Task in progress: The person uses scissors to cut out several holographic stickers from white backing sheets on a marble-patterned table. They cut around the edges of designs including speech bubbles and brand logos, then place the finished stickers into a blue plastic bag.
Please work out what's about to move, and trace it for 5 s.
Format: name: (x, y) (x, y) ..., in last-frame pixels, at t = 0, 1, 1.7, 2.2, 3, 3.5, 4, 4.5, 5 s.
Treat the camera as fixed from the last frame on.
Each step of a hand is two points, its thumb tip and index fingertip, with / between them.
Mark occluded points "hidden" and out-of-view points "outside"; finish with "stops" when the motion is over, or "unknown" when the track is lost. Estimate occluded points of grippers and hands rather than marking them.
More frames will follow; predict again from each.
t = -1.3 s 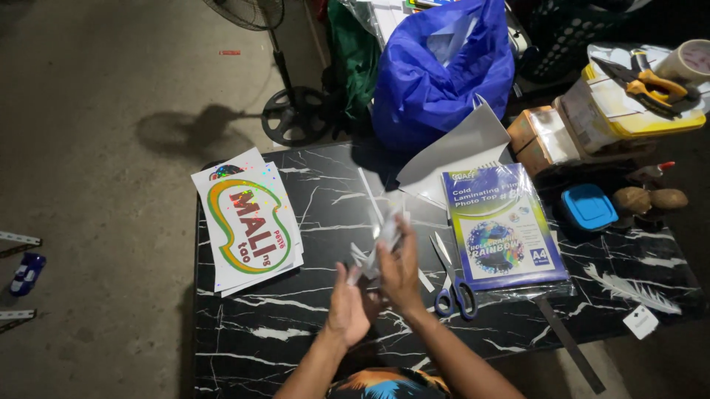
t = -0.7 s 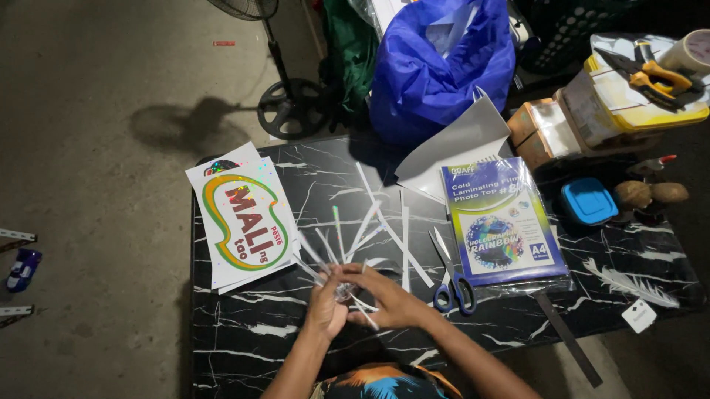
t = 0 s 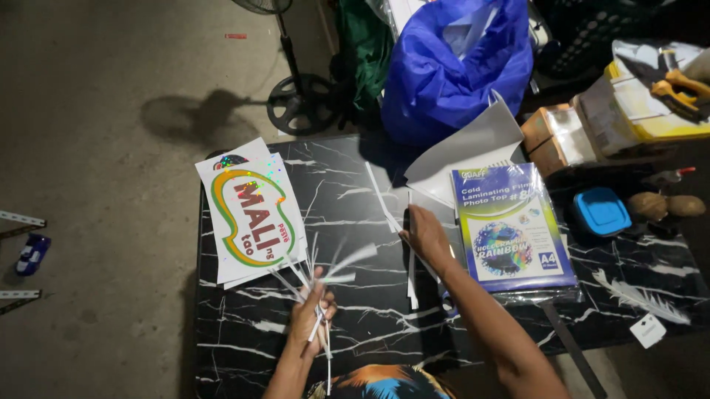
bunch of white paper scraps: (317, 288) (331, 290) (323, 296) (325, 291) (317, 299) (318, 303) (346, 300) (305, 311) (327, 313)
white paper strip: (423, 262) (423, 289) hidden hidden hidden hidden hidden hidden hidden
white paper strip: (412, 268) (412, 268) (412, 268) (412, 268) (412, 268) (414, 229) hidden hidden hidden
left hand: (319, 285)/(322, 268) (337, 291)/(338, 278) (320, 275)/(320, 281) (326, 279)/(330, 276) (323, 291)/(318, 286) (323, 292)/(330, 287) (339, 274)/(345, 261) (303, 292)/(299, 275) (336, 318)/(357, 316)
right hand: (401, 232)/(412, 206) (399, 241)/(404, 241) (384, 223)/(386, 200) (387, 231)/(381, 226) (408, 262)/(397, 222) (425, 245)/(427, 247) (364, 317)/(357, 312) outside/(347, 333) (320, 343)/(341, 299)

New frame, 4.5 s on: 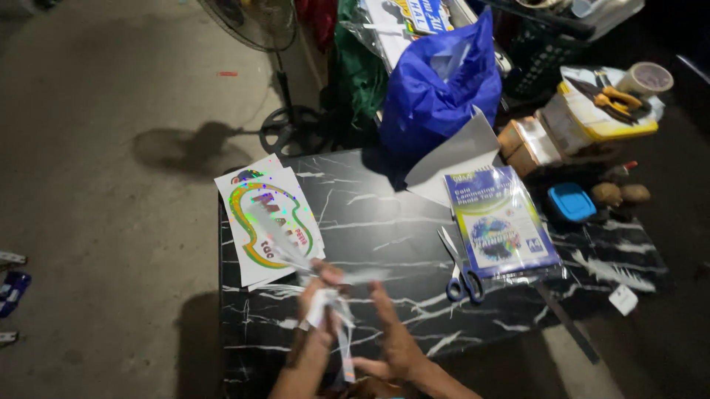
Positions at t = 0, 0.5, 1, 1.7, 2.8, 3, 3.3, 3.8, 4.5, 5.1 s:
bunch of white paper scraps: (327, 294) (343, 299) (372, 270) (423, 178) (445, 76) (425, 88) (409, 98) (436, 122) hidden hidden
blue bag: (442, 94) (442, 94) (442, 94) (442, 94) (442, 94) (443, 83) (435, 93) (440, 108) (431, 108) (453, 123)
left hand: (324, 277)/(319, 262) (346, 311)/(365, 309) (374, 273)/(373, 261) (427, 179)/(429, 182) (393, 41)/(399, 44) (421, 51)/(415, 44) (405, 72)/(411, 46) (454, 46)/(453, 30) (465, 124)/(460, 120) (390, 73)/(383, 64)
right hand: (352, 361)/(376, 293) (349, 312)/(364, 271) (367, 283)/(372, 255) (435, 197)/(430, 172) (444, 89)/(442, 70) (429, 100)/(423, 81) (416, 110)/(414, 94) (444, 113)/(450, 108) (428, 51)/(427, 25) (449, 99)/(437, 85)

